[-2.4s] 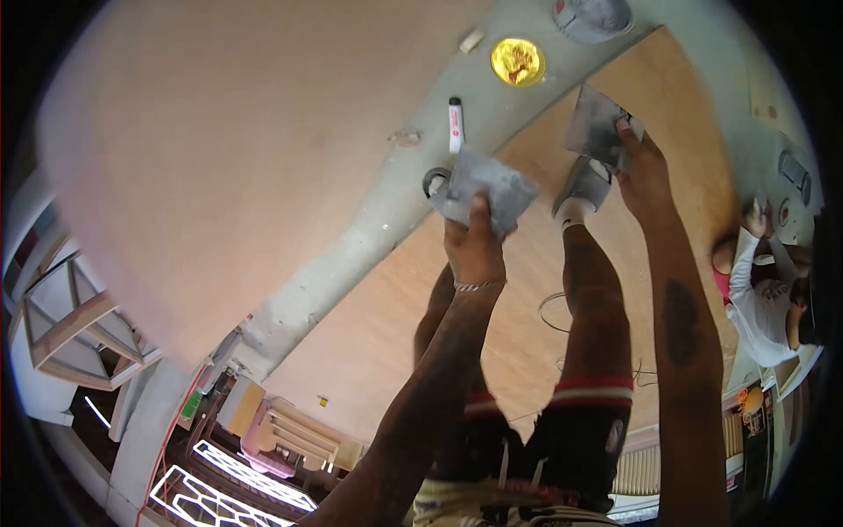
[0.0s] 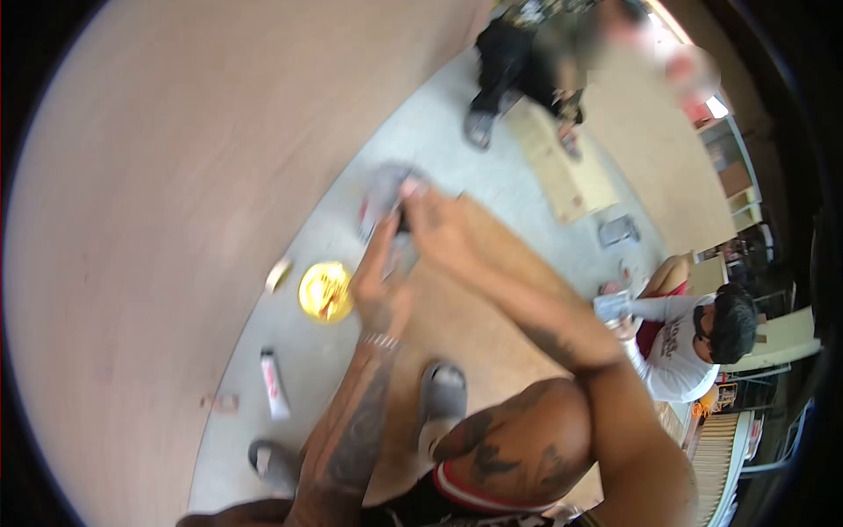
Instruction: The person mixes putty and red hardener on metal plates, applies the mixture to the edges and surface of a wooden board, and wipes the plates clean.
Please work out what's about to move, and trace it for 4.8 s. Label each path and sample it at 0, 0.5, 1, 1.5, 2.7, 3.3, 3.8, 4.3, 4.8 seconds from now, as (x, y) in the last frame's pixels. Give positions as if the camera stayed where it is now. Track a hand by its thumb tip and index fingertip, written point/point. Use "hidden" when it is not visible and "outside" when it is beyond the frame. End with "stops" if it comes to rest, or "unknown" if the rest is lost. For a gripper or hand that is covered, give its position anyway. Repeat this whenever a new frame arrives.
square metal putty plate: (395, 253) (358, 240) (327, 250) (350, 243) (282, 232) (290, 228) (294, 234) (290, 250) (353, 238)
square metal putty plate: (402, 211) (376, 220) (369, 249) (382, 217) (400, 221) (410, 233) (371, 206) (383, 172) (440, 208)
left hand: (389, 250)/(383, 218) (360, 245)/(347, 211) (338, 252)/(324, 218) (345, 249)/(333, 217) (303, 235)/(281, 206) (285, 229)/(286, 215) (311, 247)/(311, 252) (269, 240)/(293, 257) (313, 227)/(330, 220)
right hand: (411, 185)/(409, 201) (380, 200)/(391, 218) (376, 217)/(389, 232) (378, 207)/(390, 217) (393, 195)/(395, 226) (401, 212)/(410, 249) (392, 228)/(395, 198) (389, 160)/(382, 164) (423, 193)/(404, 197)

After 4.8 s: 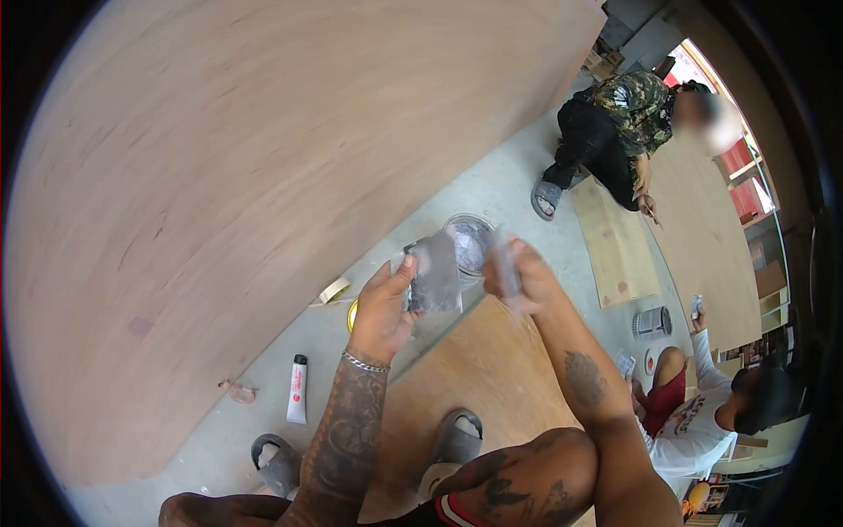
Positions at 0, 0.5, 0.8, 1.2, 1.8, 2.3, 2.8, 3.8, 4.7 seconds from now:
square metal putty plate: (432, 273) (376, 252) (359, 259) (337, 254) (353, 250) (385, 253) (357, 259) (396, 297) (402, 302)
square metal putty plate: (507, 267) (482, 278) (485, 261) (441, 316) (431, 334) (435, 343) (491, 262) (465, 241) (446, 241)
left hand: (404, 254)/(415, 252) (355, 236)/(361, 234) (336, 245)/(339, 248) (315, 254)/(323, 249) (334, 258)/(339, 259) (379, 270)/(378, 267) (338, 260)/(344, 259) (386, 285)/(385, 284) (393, 293)/(391, 293)
right hand: (498, 252)/(481, 251) (478, 285)/(468, 274) (479, 263)/(483, 260) (440, 309)/(449, 300) (428, 294)/(420, 297) (411, 300)/(400, 298) (495, 233)/(490, 231) (474, 243)/(467, 235) (452, 254)/(445, 250)

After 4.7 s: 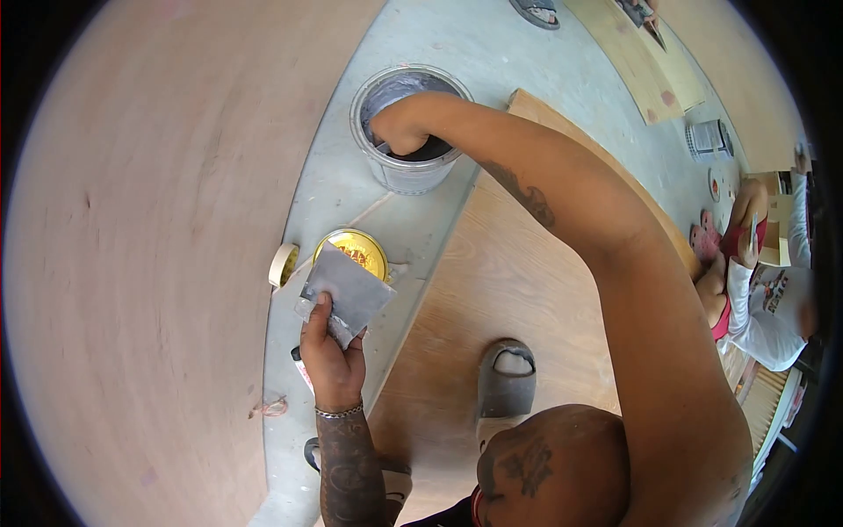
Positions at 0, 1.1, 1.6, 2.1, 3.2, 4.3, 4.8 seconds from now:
square metal putty plate: (345, 292) (365, 240) (335, 308) (227, 334) (266, 330) (342, 339) (283, 334)
square metal putty plate: (382, 132) (501, 202) (387, 298) (366, 294) (364, 291) (380, 336) (424, 338)
left hand: (320, 299)/(327, 282) (320, 236)/(345, 215) (296, 300)/(325, 269) (200, 343)/(205, 316) (240, 339)/(251, 312) (299, 332)/(325, 303) (248, 349)/(259, 303)
right hand: (400, 149)/(389, 144) (497, 203)/(439, 183) (450, 334)/(394, 337) (398, 300)/(370, 293) (396, 296)/(367, 292) (444, 362)/(365, 362) (463, 353)/(445, 311)

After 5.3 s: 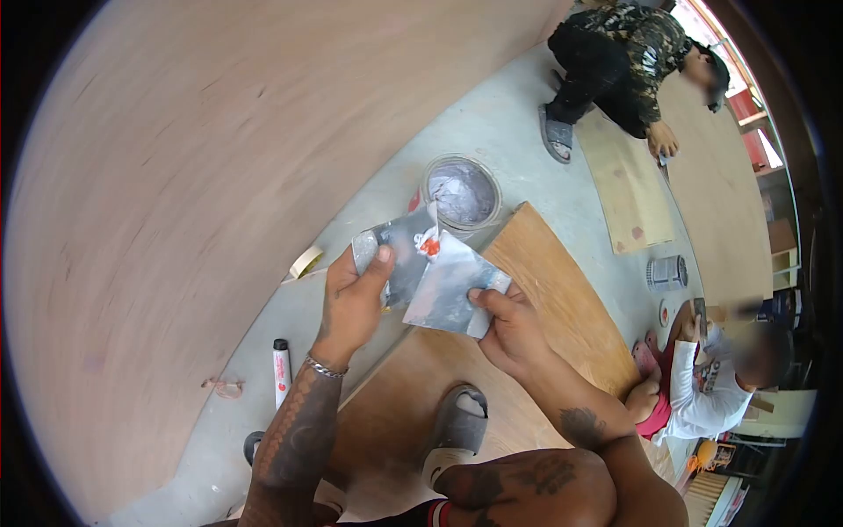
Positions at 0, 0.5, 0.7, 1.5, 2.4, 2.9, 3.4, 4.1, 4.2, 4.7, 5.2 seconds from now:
square metal putty plate: (398, 253) (396, 283) (387, 272) (387, 262) (401, 287) (348, 229) (393, 285) (372, 283) (376, 285) (398, 282) (379, 233)
square metal putty plate: (454, 286) (471, 273) (445, 271) (512, 242) (452, 272) (446, 286) (482, 276) (469, 261) (465, 270) (456, 256) (472, 279)
left hand: (384, 245)/(399, 240) (368, 249)/(400, 248) (368, 250)/(396, 239) (360, 245)/(380, 231) (374, 262)/(403, 251) (313, 235)/(329, 214) (368, 258)/(389, 262) (344, 255)/(360, 243) (357, 263)/(370, 251) (368, 255)/(394, 241) (349, 238)/(357, 215)
right hand: (474, 294)/(467, 270) (490, 320)/(484, 300) (465, 319)/(442, 300) (548, 276)/(524, 237) (472, 320)/(447, 283) (474, 294)/(462, 263) (498, 298)/(500, 259) (489, 318)/(465, 290) (476, 324)/(446, 300) (475, 317)/(457, 278) (498, 292)/(486, 259)

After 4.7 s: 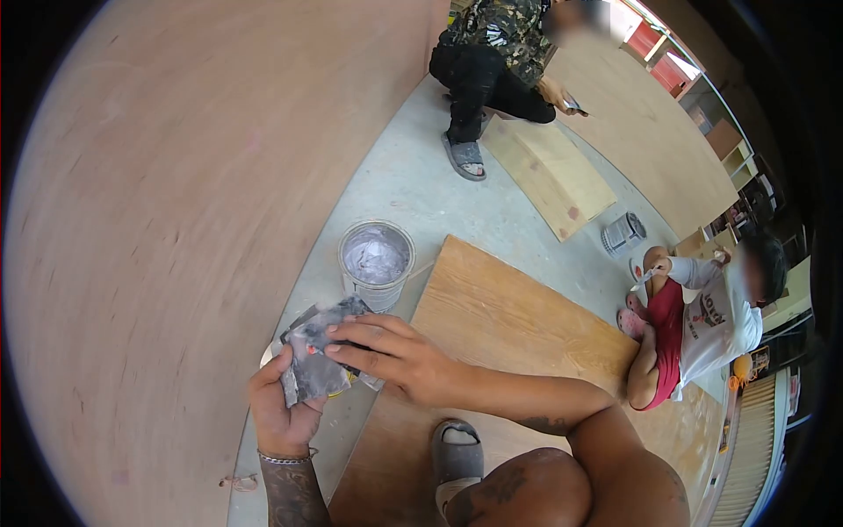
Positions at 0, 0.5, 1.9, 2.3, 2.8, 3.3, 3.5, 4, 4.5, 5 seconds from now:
square metal putty plate: (312, 362) (283, 330) (297, 370) (298, 354) (295, 349) (303, 361) (266, 362) (289, 370) (268, 345) (332, 375)
square metal putty plate: (336, 332) (370, 341) (335, 335) (350, 341) (356, 338) (353, 347) (363, 329) (335, 341) (388, 336) (381, 320)
left hand: (281, 348)/(300, 331) (259, 342)/(265, 320) (274, 352)/(289, 339) (261, 349)/(283, 328) (292, 358)/(298, 334) (270, 352)/(293, 334) (238, 350)/(254, 331) (271, 353)/(285, 339) (246, 349)/(260, 328) (310, 354)/(331, 350)
right hand: (376, 373)/(336, 351) (393, 346)/(378, 320) (382, 368)/(339, 359) (395, 363)/(347, 349) (377, 341)/(366, 317) (372, 375)/(346, 369) (400, 354)/(359, 343) (375, 368)/(338, 360) (408, 355)/(378, 330) (405, 342)/(391, 317)

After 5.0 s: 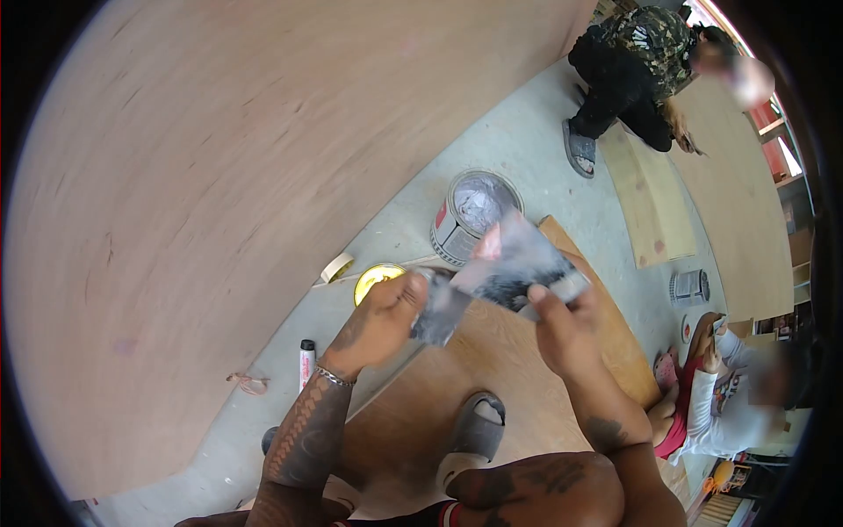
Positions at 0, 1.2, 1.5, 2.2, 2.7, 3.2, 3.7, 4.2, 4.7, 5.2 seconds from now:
square metal putty plate: (437, 306) (408, 287) (348, 248) (414, 277) (366, 259) (391, 294) (368, 251) (407, 267) (417, 294) (378, 296)
square metal putty plate: (516, 266) (462, 267) (474, 297) (518, 275) (463, 291) (451, 272) (437, 316) (469, 291) (475, 292) (479, 285)
left hand: (429, 274)/(441, 278) (379, 264)/(403, 254) (310, 244)/(328, 224) (395, 258)/(414, 257) (339, 245)/(360, 227) (379, 268)/(393, 255) (336, 241)/(357, 223) (396, 279)/(402, 269) (397, 274)/(430, 262) (351, 281)/(366, 263)
right hand: (532, 297)/(528, 267) (482, 321)/(455, 289) (485, 321)/(462, 286) (512, 304)/(521, 266) (495, 322)/(465, 300) (483, 325)/(449, 301) (486, 333)/(456, 306) (494, 319)/(488, 294) (492, 344)/(479, 333) (508, 343)/(477, 318)

